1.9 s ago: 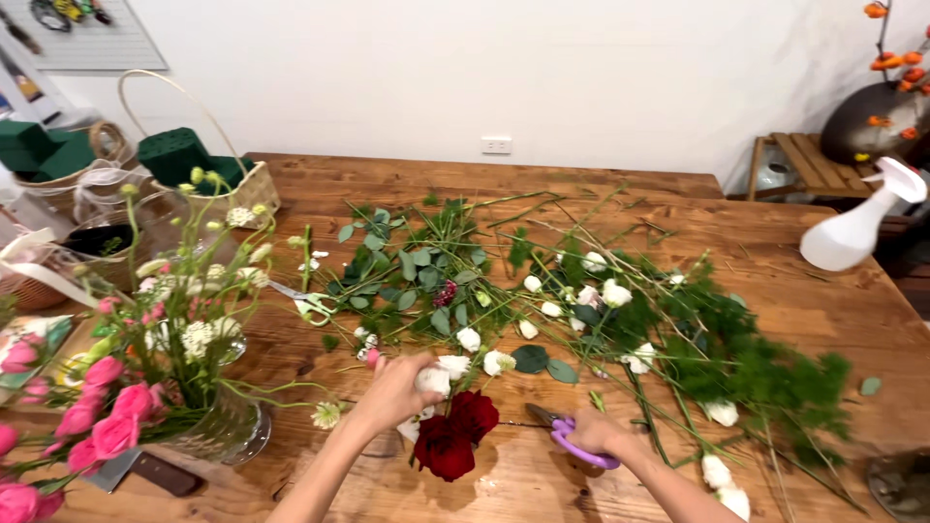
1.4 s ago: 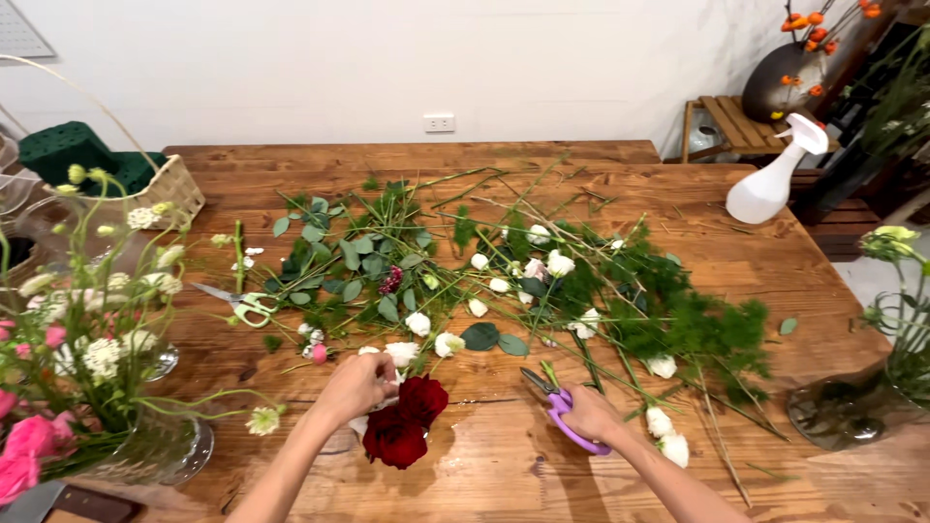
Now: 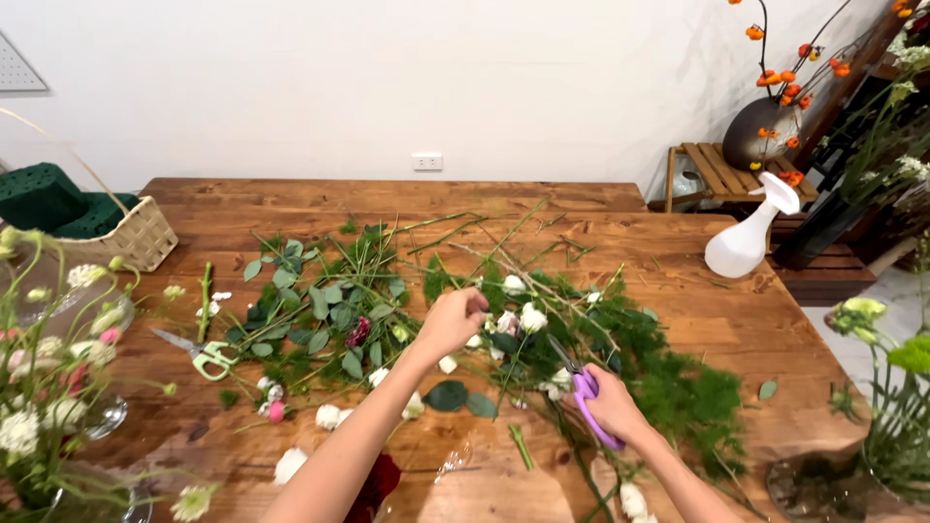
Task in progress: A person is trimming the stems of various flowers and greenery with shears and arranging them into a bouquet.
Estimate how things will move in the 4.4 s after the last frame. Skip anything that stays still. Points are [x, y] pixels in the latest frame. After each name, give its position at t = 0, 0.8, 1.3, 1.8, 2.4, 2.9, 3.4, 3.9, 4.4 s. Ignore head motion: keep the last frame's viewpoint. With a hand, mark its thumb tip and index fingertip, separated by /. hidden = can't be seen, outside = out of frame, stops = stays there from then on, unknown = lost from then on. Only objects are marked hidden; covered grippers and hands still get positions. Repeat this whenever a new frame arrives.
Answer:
purple-handled shears: [586, 392] [597, 374] [588, 366] [563, 343] [589, 360] [544, 316] [450, 344] [410, 395] [411, 442]
white lisianthus bloom: [513, 285] [517, 285] [504, 275] [513, 289] [503, 293] [491, 288] [391, 350] [238, 389] [242, 408]
left hand: [484, 314]/[487, 309] [508, 296]/[505, 298] [491, 261]/[483, 270] [486, 283]/[493, 289] [488, 295]/[493, 300] [456, 278]/[477, 288] [421, 373]/[411, 281] [296, 382]/[285, 355] [297, 392]/[291, 378]
right hand: [572, 400]/[582, 395] [577, 384]/[594, 375] [565, 374]/[579, 366] [539, 349]/[556, 343] [563, 363]/[576, 358] [511, 323]/[527, 307] [416, 354]/[421, 341] [378, 414]/[392, 403] [391, 463]/[408, 455]

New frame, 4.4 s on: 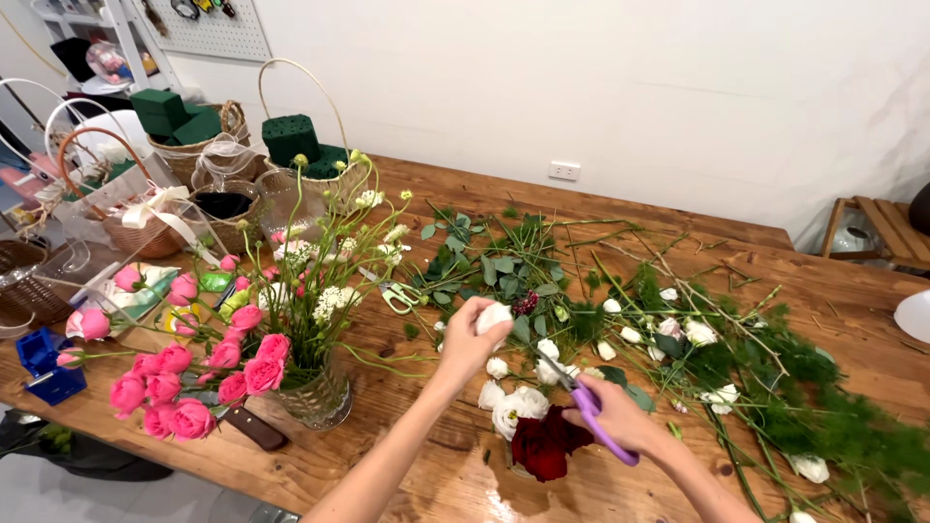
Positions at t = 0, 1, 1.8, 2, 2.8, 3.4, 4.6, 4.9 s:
purple-handled shears: [586, 402] [601, 411] [610, 411] [610, 410] [668, 434] [707, 466] [687, 412] [695, 408]
white lisianthus bloom: [494, 320] [545, 334] [551, 375] [547, 381] [536, 395] stops
left hand: [512, 326]/[504, 314] [563, 346]/[559, 336] [562, 394]/[564, 371] [552, 397]/[557, 386] [566, 333]/[561, 332] [631, 353]/[638, 344] [634, 364]/[638, 364] [629, 364]/[622, 361]
right hand: [563, 416]/[582, 413] [569, 422]/[592, 416] [576, 423]/[599, 419] [577, 425]/[597, 419] [638, 433]/[652, 429] [683, 468]/[696, 478] [672, 413]/[684, 416] [682, 412]/[691, 411]

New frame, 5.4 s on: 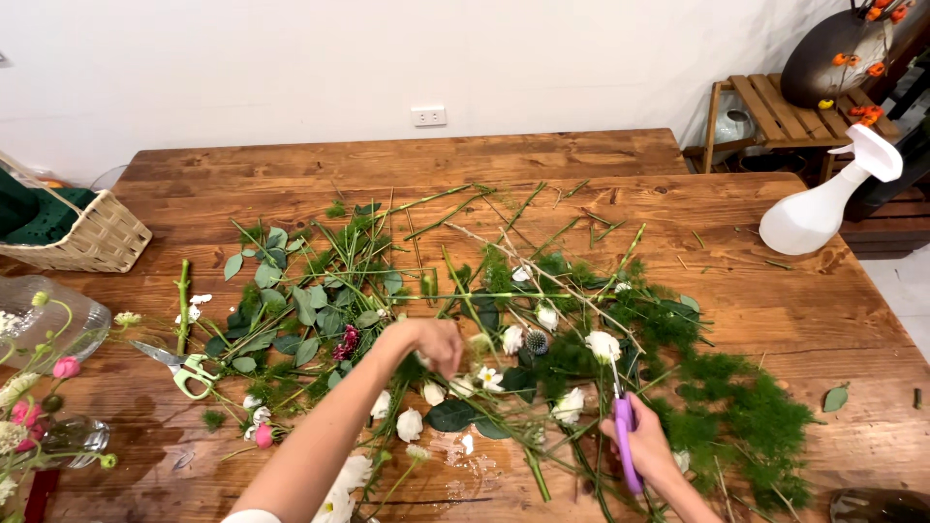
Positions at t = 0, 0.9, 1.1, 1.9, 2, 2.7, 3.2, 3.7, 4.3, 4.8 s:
purple-handled shears: [623, 421] [579, 430] [579, 432] [552, 378] [551, 364] [655, 275] [734, 305] [637, 335] [586, 356] [581, 371]
thin forked stem with pale flower and bud: hidden hidden hidden [439, 361] [460, 324] [513, 245] [534, 298] [418, 136] [536, 208] [544, 262]
small fern sprig: hidden hidden hidden [493, 331] [487, 331] [571, 273] [671, 293] hidden hidden hidden
left hand: [448, 376]/[453, 377] [475, 360]/[478, 360] [474, 352]/[472, 351] [452, 300]/[464, 303] [456, 290]/[468, 291] [494, 252]/[508, 244] [507, 299]/[515, 294] [408, 157]/[419, 163] [477, 210]/[498, 209] [515, 266]/[519, 264]
right hand: [600, 426]/[607, 418] [577, 430]/[576, 427] [575, 428]/[578, 430] [521, 376]/[530, 359] [511, 362]/[527, 347] [596, 263]/[628, 257] [684, 285]/[705, 283] [606, 330]/[614, 325] [557, 328]/[554, 352] [554, 341]/[547, 368]

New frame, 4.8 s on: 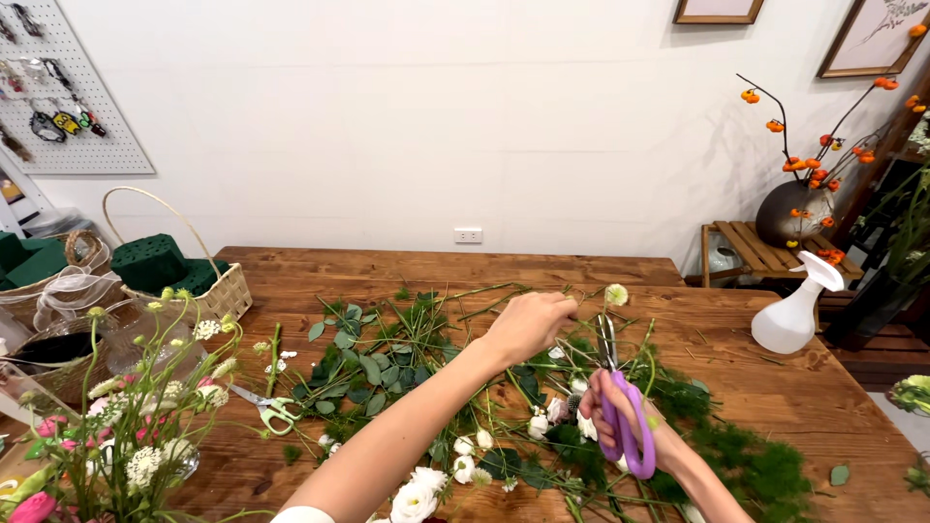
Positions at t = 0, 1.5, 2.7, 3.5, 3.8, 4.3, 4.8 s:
purple-handled shears: [619, 400] [700, 505] outside [554, 488] outside outside outside
thin forked stem with pale flower and bud: [589, 317] [556, 340] hidden hidden hidden hidden hidden
blue globe thistle: [574, 402] [574, 402] [563, 428] [396, 343] [309, 432] [310, 517] outside
left hand: [568, 319]/[570, 319] [573, 372]/[575, 375] [551, 425]/[556, 412] [409, 364]/[394, 334] [315, 454]/[301, 421] outside/[299, 507] outside/[348, 519]
right hand: [598, 374]/[592, 400] [682, 511]/[689, 509] outside [522, 500]/[544, 488] outside outside outside

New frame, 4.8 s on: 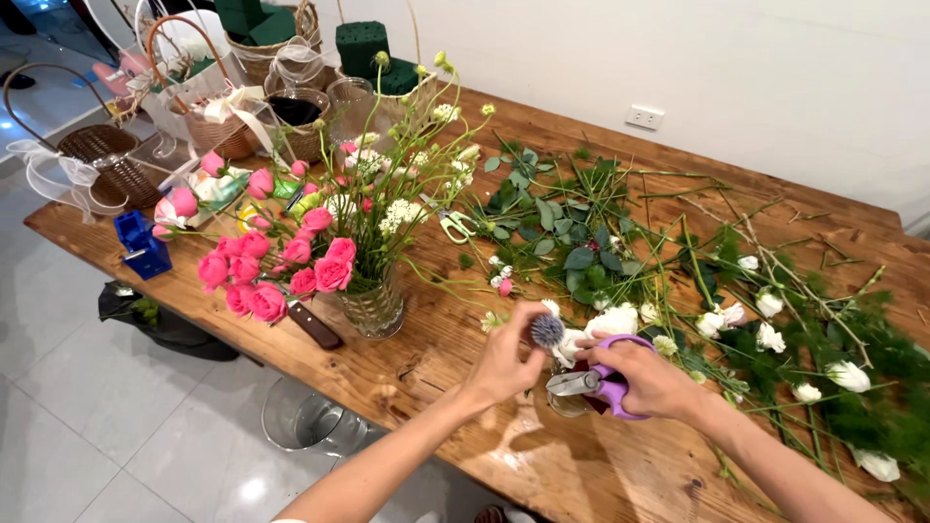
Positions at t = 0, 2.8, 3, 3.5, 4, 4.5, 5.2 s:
purple-handled shears: [604, 382] hidden [766, 416] [783, 418] [819, 414] [811, 413] [795, 439]
blue globe thistle: [546, 330] [534, 373] stops
eucalyptus sprig: [587, 270] [551, 198] [528, 184] [487, 233] [489, 228] [489, 228] hidden
small white flower bud: hidden hidden hidden hidden [456, 226] [606, 182] [580, 166]
left hand: [540, 351]/[549, 316] [562, 215]/[548, 214] [538, 208]/[528, 203] [520, 220]/[525, 210] [526, 275]/[542, 262] [529, 224]/[531, 226] [509, 213]/[505, 203]

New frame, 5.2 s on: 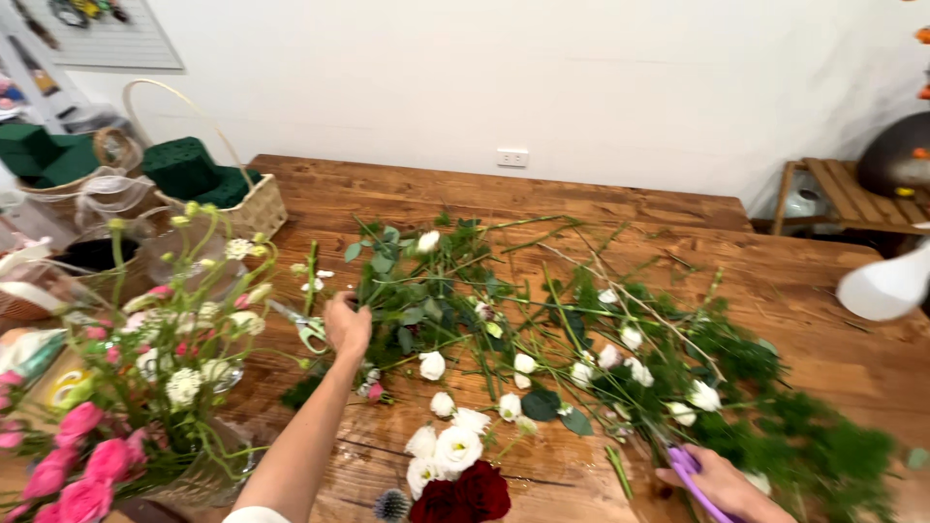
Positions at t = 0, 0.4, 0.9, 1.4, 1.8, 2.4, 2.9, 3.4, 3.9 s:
purple-handled shears: [683, 468] [652, 498] [745, 471] [640, 473] [688, 482] [774, 459] [783, 417] [821, 411] [835, 426]
feathery asparagus fern branch: [806, 443] [806, 443] [806, 443] [806, 443] [806, 443] [811, 427] [773, 390] [780, 386] [771, 388]
white flower bud on a stem: hidden hidden [692, 413] [692, 413] [692, 413] [662, 392] [579, 240] [622, 289] hidden
small white flower bud: [427, 241] [434, 267] [443, 303] stops
left hand: [363, 308]/[358, 299] [451, 306]/[475, 293] [544, 323]/[561, 323] [503, 328]/[518, 328] [607, 381]/[615, 373] [572, 359]/[580, 363] [527, 295]/[536, 294] [551, 290]/[576, 273] [601, 306]/[595, 304]
right hand: [656, 471]/[670, 460] [637, 507]/[644, 500] [721, 446]/[717, 455] [616, 475]/[632, 490] [661, 483]/[670, 480] [762, 453]/[779, 435] [766, 415]/[762, 408] [789, 412]/[792, 380] [802, 400]/[797, 396]

